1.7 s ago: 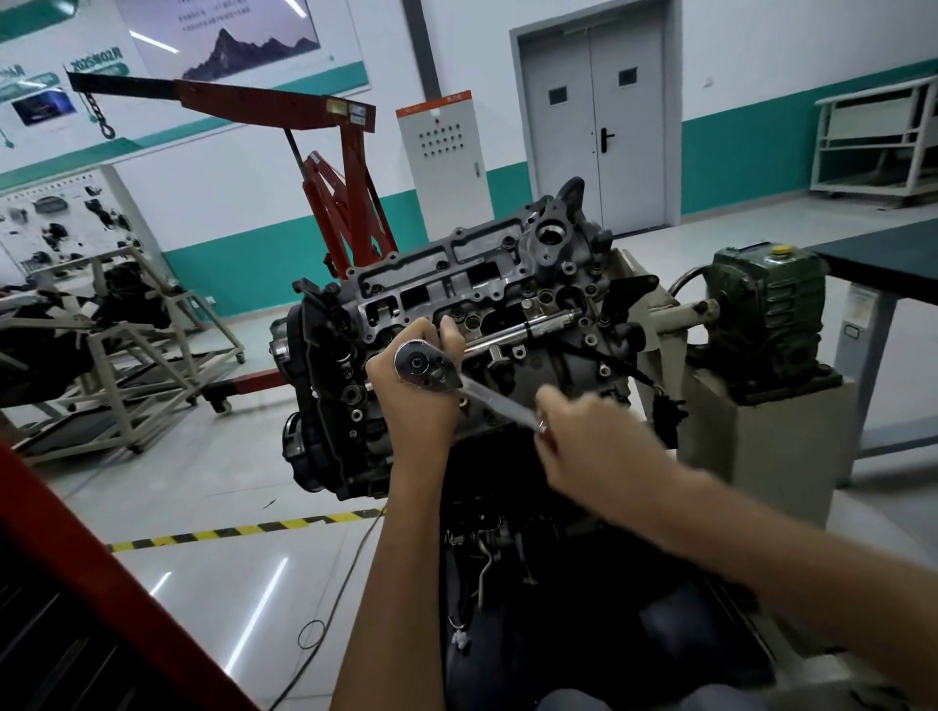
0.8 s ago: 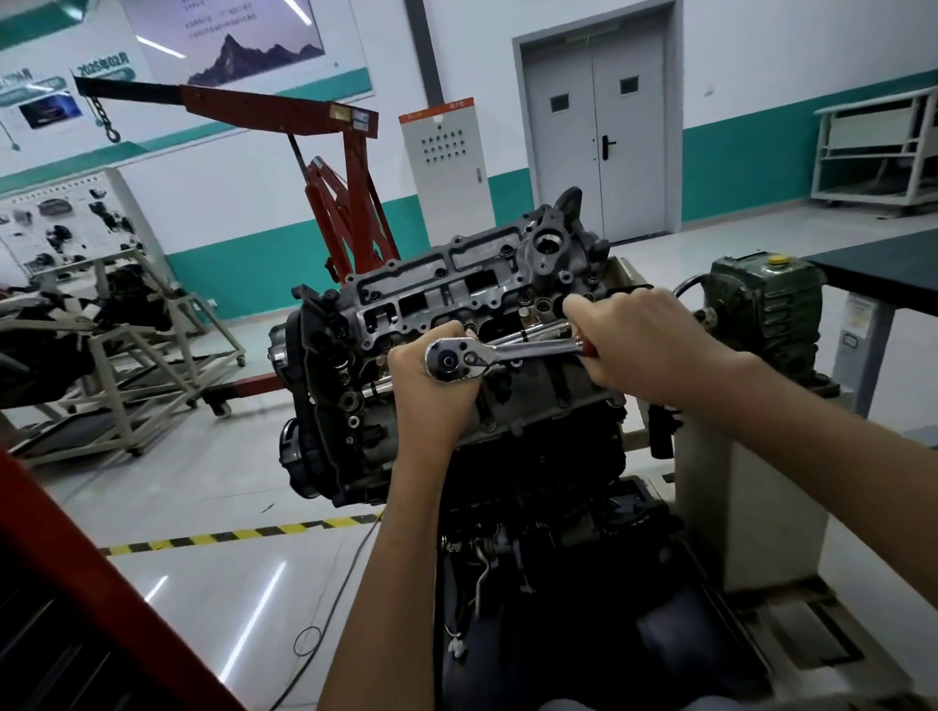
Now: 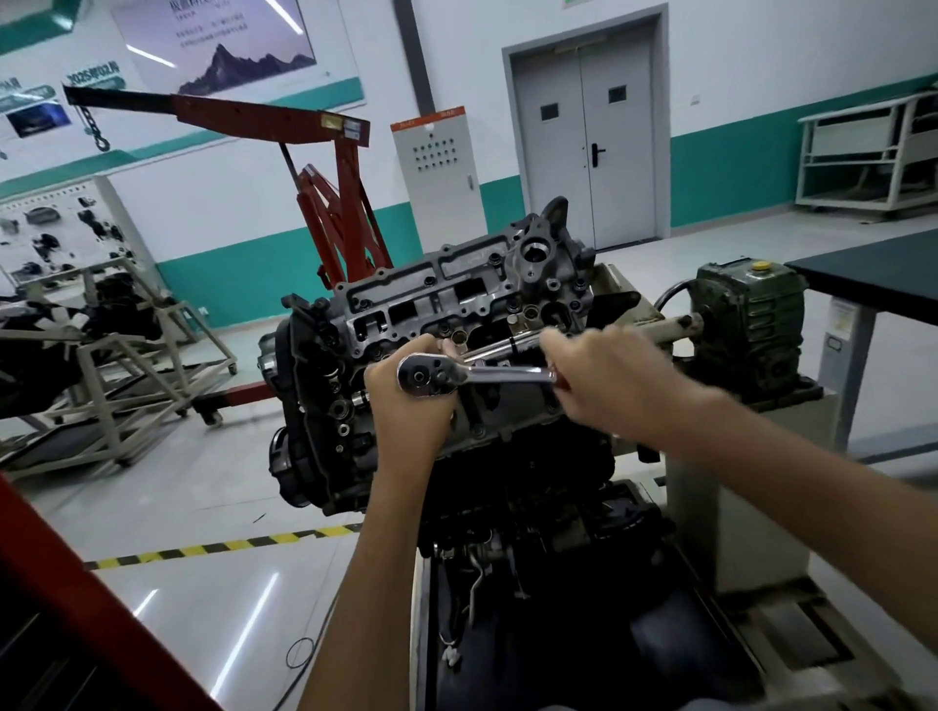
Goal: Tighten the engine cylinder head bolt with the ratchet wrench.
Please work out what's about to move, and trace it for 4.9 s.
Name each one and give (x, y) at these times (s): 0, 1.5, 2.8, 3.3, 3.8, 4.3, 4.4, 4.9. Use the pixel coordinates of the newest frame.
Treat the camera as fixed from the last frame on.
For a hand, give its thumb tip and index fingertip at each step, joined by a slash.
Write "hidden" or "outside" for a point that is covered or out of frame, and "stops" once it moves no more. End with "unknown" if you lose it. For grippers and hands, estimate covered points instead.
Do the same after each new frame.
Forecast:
chrome ratchet wrench with red handle: (501, 375) (506, 412) (501, 384) (504, 400) (478, 444) (500, 424) (488, 439) (507, 390)
left hand: (449, 341)/(441, 385) (463, 334)/(452, 371) (456, 349)/(433, 385) (456, 346)/(435, 389) (466, 339)/(446, 376) (468, 346)/(452, 377) (476, 339)/(457, 374) (456, 344)/(437, 384)
right hand: (555, 381)/(560, 374) (532, 445)/(545, 439) (546, 397)/(551, 389) (547, 408)/(552, 401) (494, 486)/(514, 495) (522, 458)/(537, 456) (494, 488)/(511, 496) (559, 395)/(564, 385)

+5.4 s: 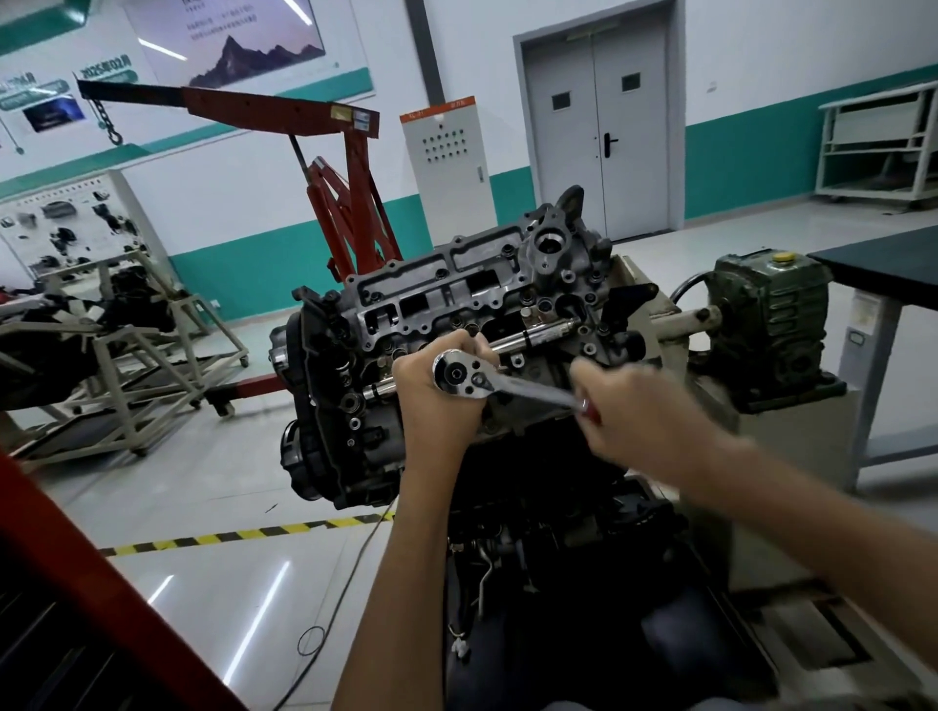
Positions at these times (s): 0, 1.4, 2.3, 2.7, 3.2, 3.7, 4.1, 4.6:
chrome ratchet wrench with red handle: (533, 390) (519, 392) (539, 352) (499, 446) (537, 390) (543, 358) (510, 440) (525, 393)
left hand: (482, 336)/(465, 378) (475, 339)/(458, 388) (484, 330)/(461, 376) (485, 325)/(469, 374) (491, 333)/(475, 374) (483, 331)/(469, 375) (493, 320)/(476, 374) (480, 334)/(467, 380)
right hand: (580, 393)/(586, 385) (573, 384)/(572, 377) (597, 337)/(595, 328) (506, 499)/(524, 505) (572, 417)/(582, 413) (598, 344)/(599, 335) (522, 487)/(538, 495) (569, 411)/(576, 401)

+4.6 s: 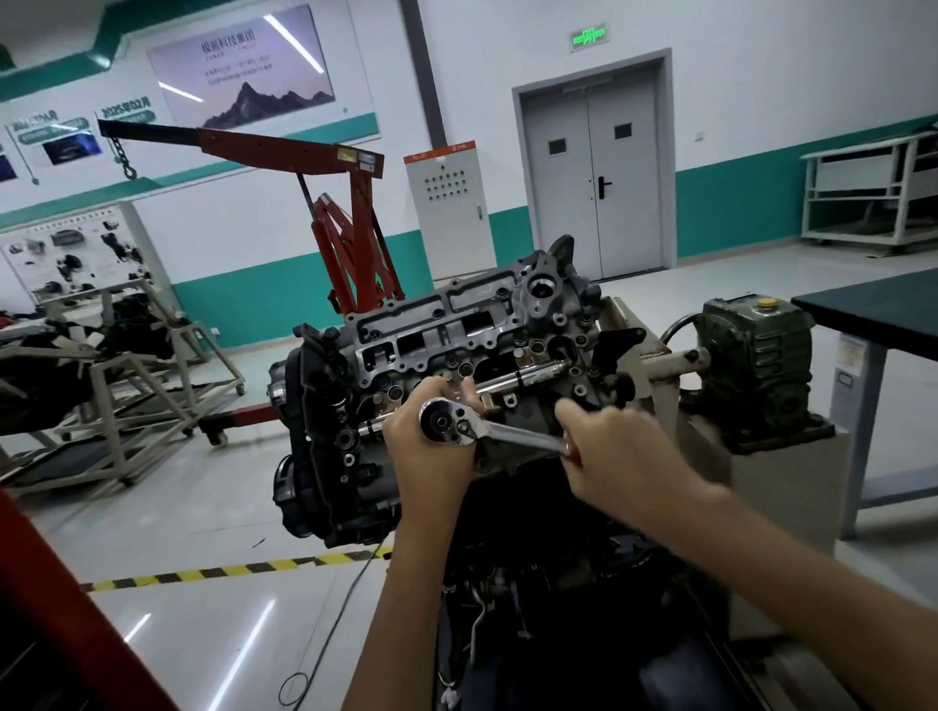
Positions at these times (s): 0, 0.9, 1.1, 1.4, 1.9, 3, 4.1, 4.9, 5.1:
chrome ratchet wrench with red handle: (516, 435) (491, 495) (498, 472) (511, 422) (513, 438) (515, 442) (527, 452) (522, 424) (518, 413)
left hand: (473, 377)/(459, 423) (463, 375)/(456, 426) (448, 374)/(439, 437) (459, 378)/(439, 434) (468, 395)/(458, 435) (476, 374)/(461, 418) (487, 376)/(473, 417) (477, 379)/(466, 419) (462, 371)/(452, 420)
right hand: (559, 453)/(565, 444) (505, 532)/(521, 537) (531, 494)/(541, 484) (568, 423)/(568, 414) (564, 444)/(563, 438) (546, 472)/(554, 470) (555, 479)/(562, 475) (569, 431)/(572, 425) (578, 402)/(578, 398)

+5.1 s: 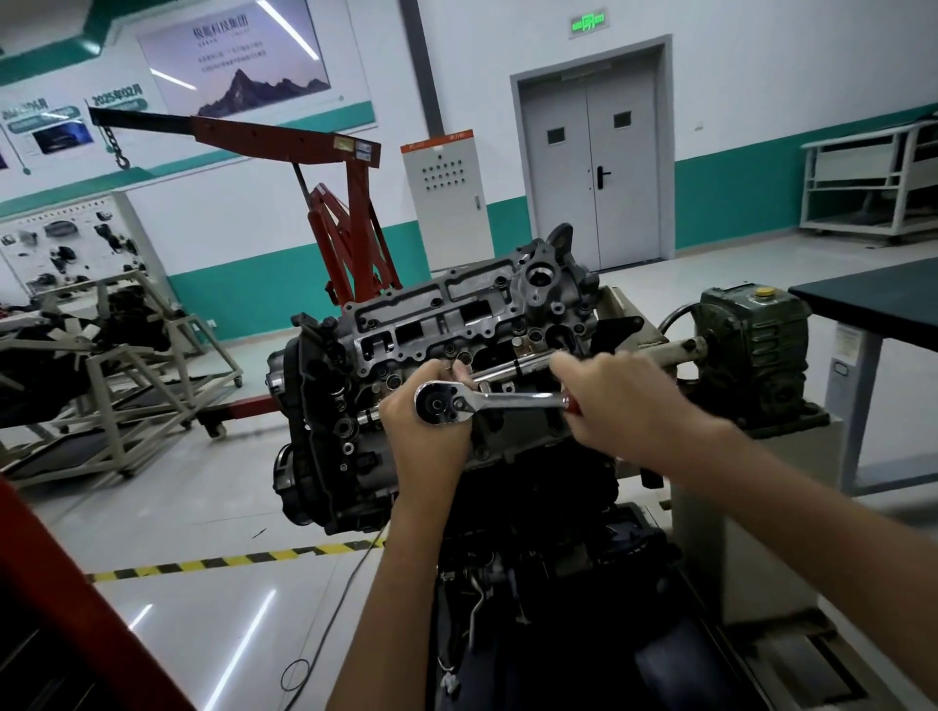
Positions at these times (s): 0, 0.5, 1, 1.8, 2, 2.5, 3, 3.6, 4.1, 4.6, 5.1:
chrome ratchet wrench with red handle: (516, 400) (495, 436) (488, 465) (495, 458) (522, 405) (492, 459) (505, 417) (514, 390) (499, 435) (489, 456) (506, 392)
left hand: (460, 359)/(451, 407) (450, 363)/(437, 418) (456, 349)/(451, 400) (469, 338)/(470, 397) (467, 348)/(456, 404) (460, 346)/(456, 401) (456, 355)/(445, 403) (458, 356)/(440, 405) (456, 348)/(449, 404) (467, 345)/(470, 382) (456, 362)/(439, 402)
right hand: (575, 389)/(575, 385) (540, 444)/(546, 440) (504, 511)/(518, 515) (506, 511)/(524, 522) (568, 414)/(571, 410) (513, 503)/(526, 508) (550, 431)/(554, 424) (571, 380)/(570, 371) (537, 456)/(545, 454) (508, 500)/(519, 505) (560, 401)/(560, 393)

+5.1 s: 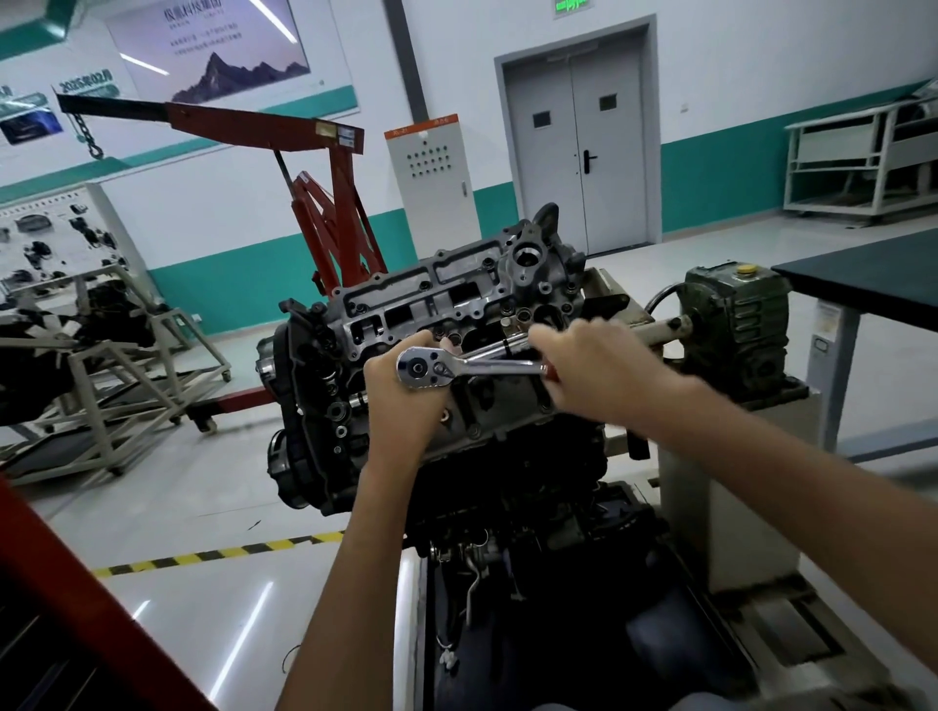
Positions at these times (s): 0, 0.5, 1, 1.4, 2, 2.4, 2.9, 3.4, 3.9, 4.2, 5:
chrome ratchet wrench with red handle: (495, 368) (504, 380) (481, 423) (496, 372) (498, 371) (478, 429) (495, 376) (477, 404) (474, 429) (497, 362) (511, 354)
left hand: (446, 340)/(430, 379) (459, 340)/(440, 375) (459, 337)/(444, 370) (449, 346)/(437, 375) (453, 361)/(445, 382) (463, 344)/(449, 371) (449, 357)/(439, 381) (451, 347)/(446, 375) (455, 341)/(439, 366) (452, 356)/(435, 381) (454, 357)/(447, 378)
right hand: (549, 376)/(549, 368) (551, 389)/(552, 382) (506, 463)/(518, 467) (543, 385)/(545, 379) (548, 377)/(550, 371) (489, 479)/(502, 483) (547, 377)/(547, 372) (525, 421)/(527, 416) (493, 472)/(501, 467) (551, 359)/(549, 355) (560, 357)/(560, 351)

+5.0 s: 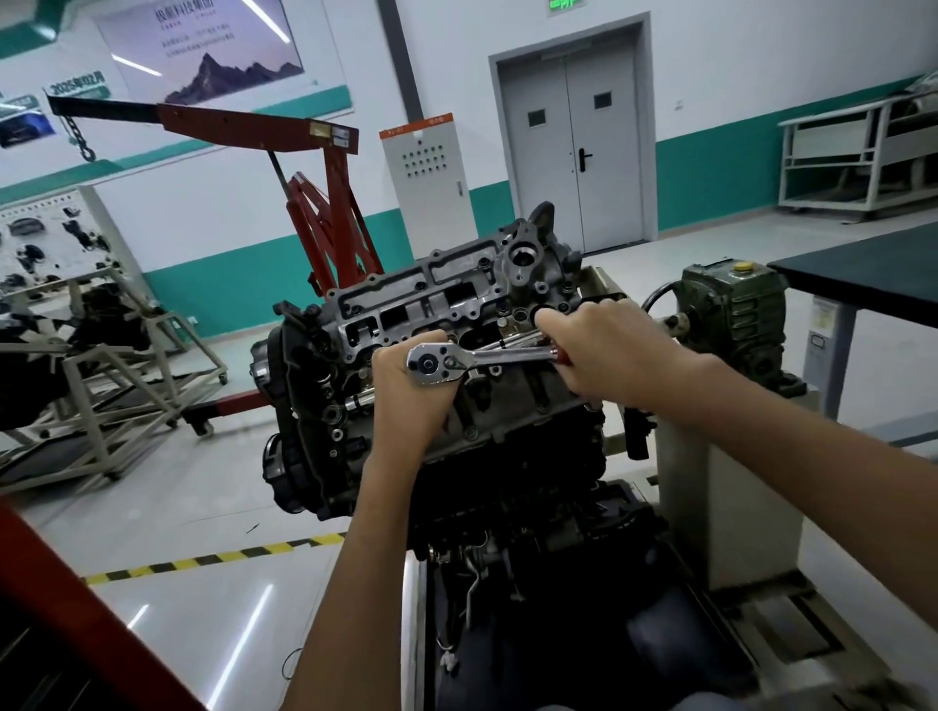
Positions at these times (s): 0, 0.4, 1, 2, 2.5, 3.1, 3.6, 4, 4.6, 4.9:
chrome ratchet wrench with red handle: (507, 355) (471, 434) (478, 429) (487, 407) (469, 435) (480, 411) (499, 368) (475, 431) (487, 420) (488, 400)
left hand: (450, 359)/(443, 381) (458, 335)/(451, 369) (459, 343)/(452, 360) (452, 341)/(439, 379) (460, 331)/(451, 367) (440, 342)/(430, 378) (444, 354)/(448, 378) (461, 337)/(448, 369) (458, 346)/(448, 365) (452, 334)/(438, 378)
right hand: (557, 358)/(556, 352) (488, 478)/(502, 482) (488, 478)/(502, 481) (531, 420)/(536, 412) (483, 489)/(495, 491) (514, 443)/(521, 436) (548, 370)/(547, 363) (489, 485)/(500, 488) (504, 461)/(513, 460) (529, 427)/(535, 419)

